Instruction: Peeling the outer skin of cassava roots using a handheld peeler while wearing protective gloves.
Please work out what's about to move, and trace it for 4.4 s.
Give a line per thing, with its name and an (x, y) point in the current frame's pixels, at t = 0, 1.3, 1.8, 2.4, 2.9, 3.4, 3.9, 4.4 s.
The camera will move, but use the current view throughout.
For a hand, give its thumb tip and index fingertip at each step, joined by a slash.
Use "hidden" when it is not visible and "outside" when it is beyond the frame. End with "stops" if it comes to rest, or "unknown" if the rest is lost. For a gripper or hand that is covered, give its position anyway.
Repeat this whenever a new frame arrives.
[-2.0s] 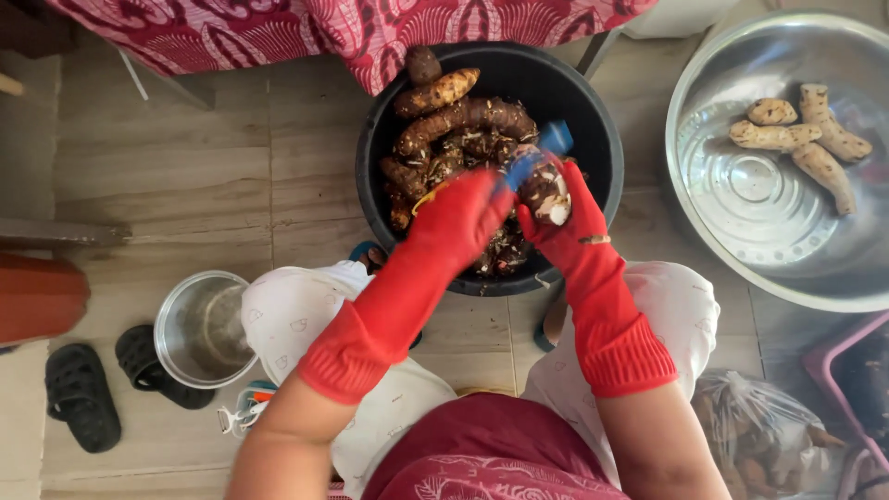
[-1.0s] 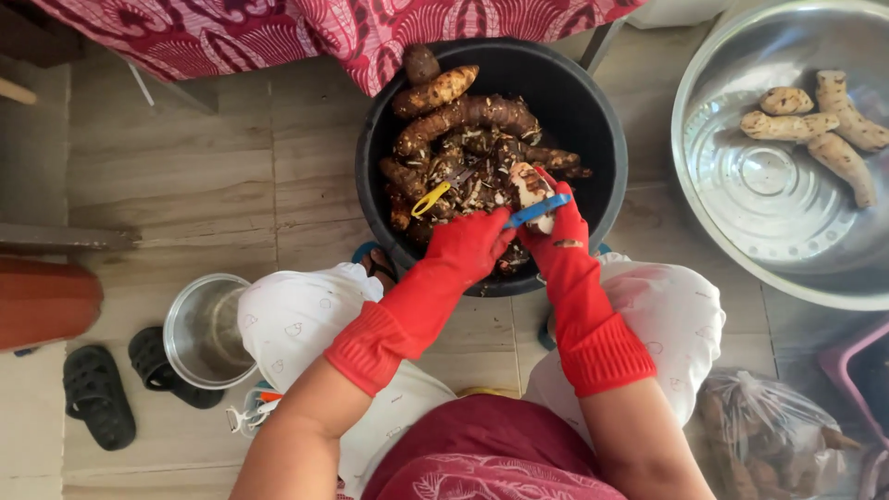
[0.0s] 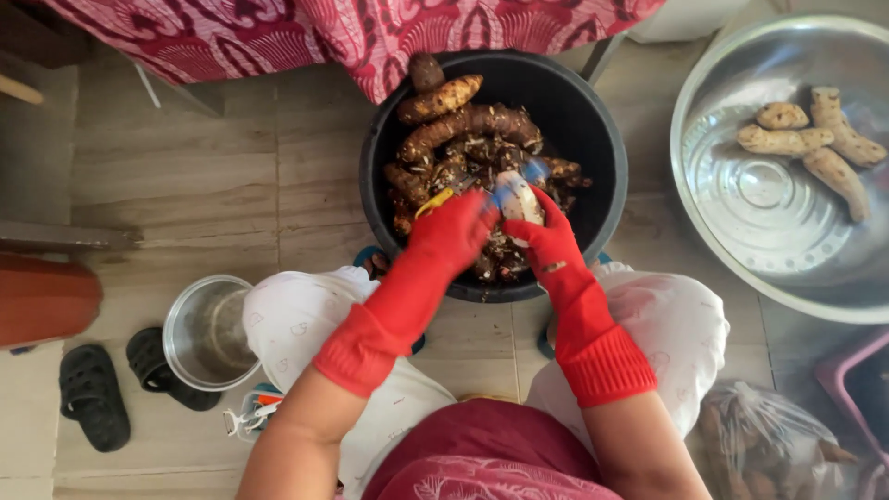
partly peeled stubby cassava root: (520, 206) (524, 205) (529, 201) (520, 193) (508, 203) (510, 203) (500, 218) (514, 201)
blue peeler: (511, 186) (469, 166) (487, 163) (490, 170) (472, 167) (488, 180) (494, 143) (514, 212)
left hand: (489, 214)/(482, 211) (470, 197)/(459, 190) (482, 201)/(473, 194) (484, 199)/(477, 196) (470, 190)/(463, 188) (483, 198)/(472, 189) (512, 172)/(498, 162) (488, 227)/(487, 214)
right hand: (496, 228)/(521, 184) (535, 189)/(525, 187) (536, 190)/(520, 201) (532, 180)/(509, 191) (523, 197)/(507, 195) (529, 182)/(505, 202) (503, 193)/(492, 200) (494, 228)/(507, 200)

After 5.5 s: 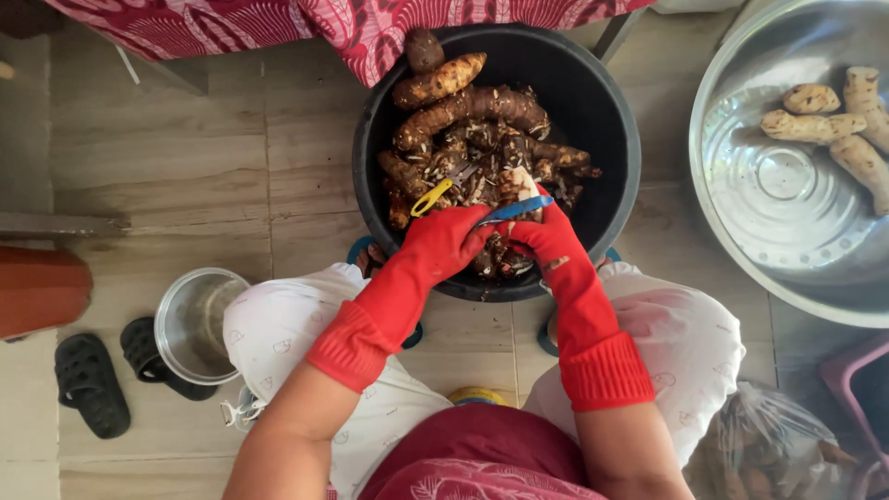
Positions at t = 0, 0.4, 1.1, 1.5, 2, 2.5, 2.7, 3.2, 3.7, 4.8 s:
partly peeled stubby cassava root: (521, 201) (510, 217) (529, 202) (532, 194) (526, 198) (525, 189) (530, 183) (531, 205) (513, 208) (523, 196)
blue peeler: (514, 210) (485, 167) (517, 209) (506, 170) (484, 162) (486, 165) (493, 185) (471, 156) (510, 176) (520, 210)
left hand: (491, 229)/(492, 213) (478, 188)/(475, 185) (492, 227)/(492, 214) (484, 205)/(483, 195) (471, 194)/(468, 189) (477, 195)/(473, 188) (511, 205)/(501, 198) (494, 173)/(489, 155) (485, 207)/(484, 193) (499, 226)/(488, 227)
right hand: (487, 226)/(510, 185) (490, 239)/(505, 200) (512, 227)/(523, 192) (535, 191)/(520, 196) (544, 178)/(521, 209) (534, 180)/(526, 169) (530, 186)/(535, 159) (571, 177)/(544, 169) (494, 238)/(505, 171) (508, 219)/(540, 164)

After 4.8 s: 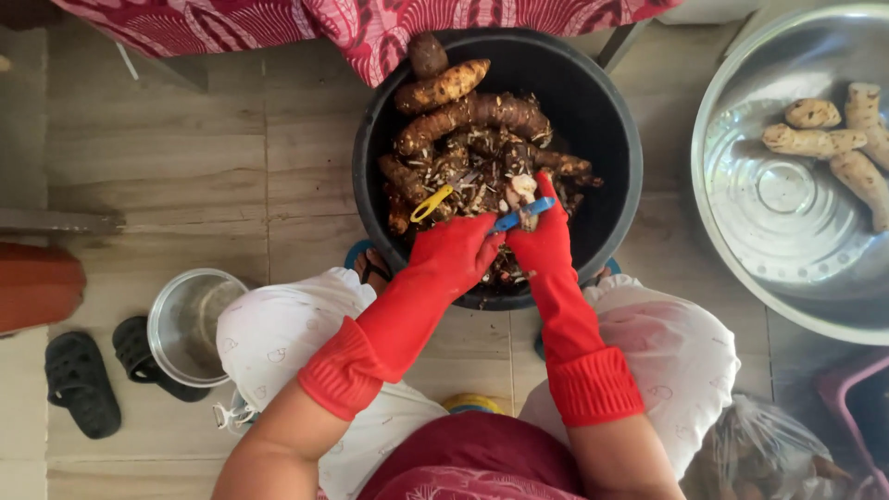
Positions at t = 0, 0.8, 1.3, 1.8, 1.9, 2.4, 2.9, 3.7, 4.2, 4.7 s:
partly peeled stubby cassava root: (522, 201) (519, 205) (530, 218) (541, 207) (551, 200) (579, 136) (575, 111) (570, 125) stops
blue peeler: (520, 215) (509, 202) (472, 214) (465, 221) stops
yellow-handled metal peeler: (444, 192) (444, 192) (444, 192) (453, 170) (454, 165) (425, 210) (463, 106) (490, 84) (491, 66) (464, 56)
left hand: (498, 233)/(487, 233) (493, 223)/(485, 221) (459, 228)/(452, 207) (461, 192)/(452, 166) (466, 183)/(457, 162) (493, 156)/(527, 95) (533, 173)/(546, 100) (550, 164)/(550, 65) (549, 131)/(545, 62) (525, 155)/(532, 64)
right hand: (508, 225)/(540, 170) (492, 232)/(519, 176) (523, 212)/(533, 185) (582, 186)/(531, 175) (589, 181)/(545, 167) (625, 96)/(577, 81) (610, 70)/(579, 45) (604, 82)/(581, 52) (527, 149)/(579, 76) (597, 73)/(567, 62)

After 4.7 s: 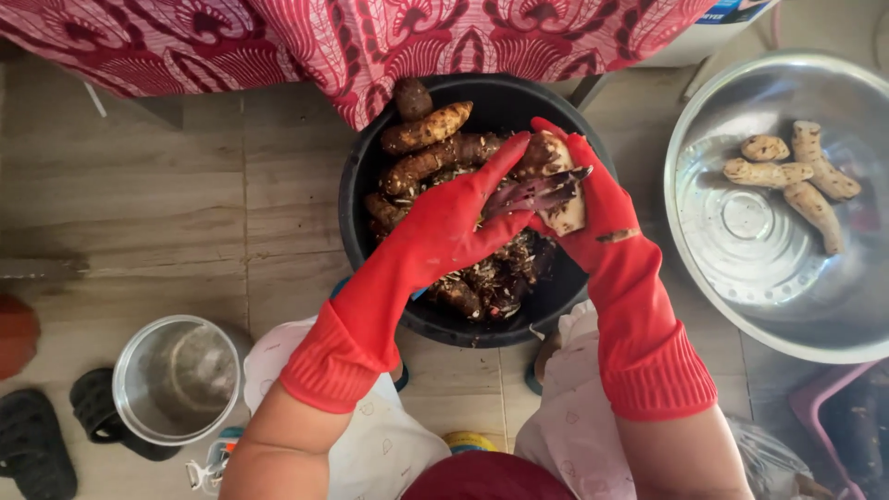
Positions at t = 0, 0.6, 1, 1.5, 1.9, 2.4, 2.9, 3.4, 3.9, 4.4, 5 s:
partly peeled stubby cassava root: (556, 183) (555, 183) (554, 182) (555, 189) (538, 190) (543, 188) (534, 195) (533, 197) (529, 188) (525, 189) (537, 192)
yellow-handled metal peeler: (517, 199) (528, 183) (508, 179) (516, 192) (503, 159) (504, 199) (514, 173) (524, 173) (510, 187) (495, 185) (508, 195)
left hand: (525, 218)/(528, 133) (535, 203)/(526, 129) (524, 193)/(532, 134) (525, 209)/(529, 135) (514, 167)/(513, 138) (522, 216)/(530, 137) (529, 200)/(524, 134) (538, 194)/(527, 138) (532, 212)/(514, 135) (527, 212)/(516, 151) (536, 215)/(524, 128)
right hand: (586, 136)/(554, 123) (558, 134)/(533, 125) (562, 148)/(547, 132) (541, 179)/(550, 144) (567, 153)/(535, 158) (575, 142)/(544, 129) (547, 145)/(526, 127) (551, 165)/(522, 152) (543, 166)/(526, 131) (542, 166)/(523, 140) (528, 173)/(529, 135)

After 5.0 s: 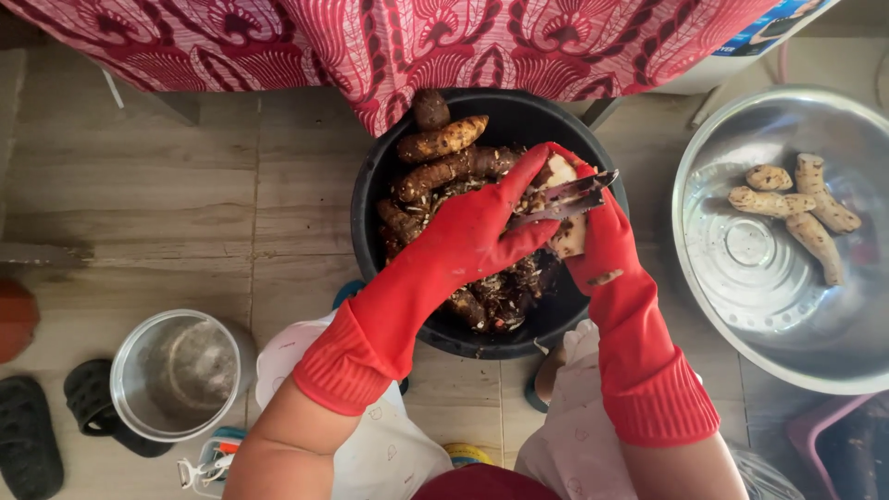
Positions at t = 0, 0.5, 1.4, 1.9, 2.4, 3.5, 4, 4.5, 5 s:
partly peeled stubby cassava root: (561, 206) (543, 219) (560, 210) (565, 213) (572, 209) (560, 217) (560, 223) stops
yellow-handled metal peeler: (539, 207) (528, 173) (526, 206) (527, 217) (531, 214) (529, 226) (535, 232) (533, 226) (542, 219)
left hand: (557, 228)/(549, 143) (540, 196)/(536, 166) (540, 227)/(543, 161) (543, 230)/(552, 164) (532, 224)/(545, 158) (538, 248)/(542, 161) (553, 262)/(561, 178) (552, 237)/(567, 186) (557, 238)/(566, 185)
right hand: (553, 187)/(555, 150) (564, 181)/(542, 166) (575, 173)/(551, 178) (583, 180)/(549, 162) (597, 174)/(565, 165) (581, 169)/(549, 186) (598, 168)/(558, 192) (591, 168)/(555, 197) (601, 176)/(568, 205)

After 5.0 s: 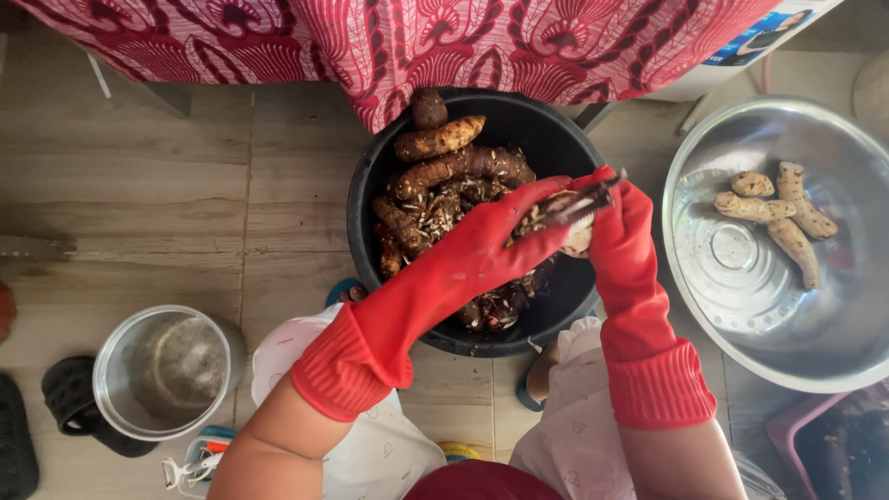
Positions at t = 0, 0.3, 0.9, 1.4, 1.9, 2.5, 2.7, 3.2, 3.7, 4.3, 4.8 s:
yellow-handled metal peeler: (550, 218) (511, 222) (527, 193) (546, 220) (543, 227) (547, 230) (545, 212) (543, 231) (547, 215) (543, 233) (541, 217)
left hand: (565, 236)/(574, 185) (540, 184)/(540, 184) (546, 203)/(545, 173) (574, 244)/(568, 162) (567, 250)/(564, 159) (563, 247)/(561, 169) (565, 240)/(551, 178) (558, 240)/(555, 172) (558, 240)/(557, 165) (548, 255)/(553, 177) (545, 236)/(556, 162)
right hand: (605, 177)/(572, 205) (591, 174)/(558, 195) (596, 163)/(561, 192) (588, 173)/(558, 194) (599, 181)/(561, 191) (604, 190)/(569, 190) (599, 192)/(566, 190) (576, 199)/(564, 191) (594, 229)/(609, 214) (580, 222)/(584, 221) (570, 212)/(558, 220)

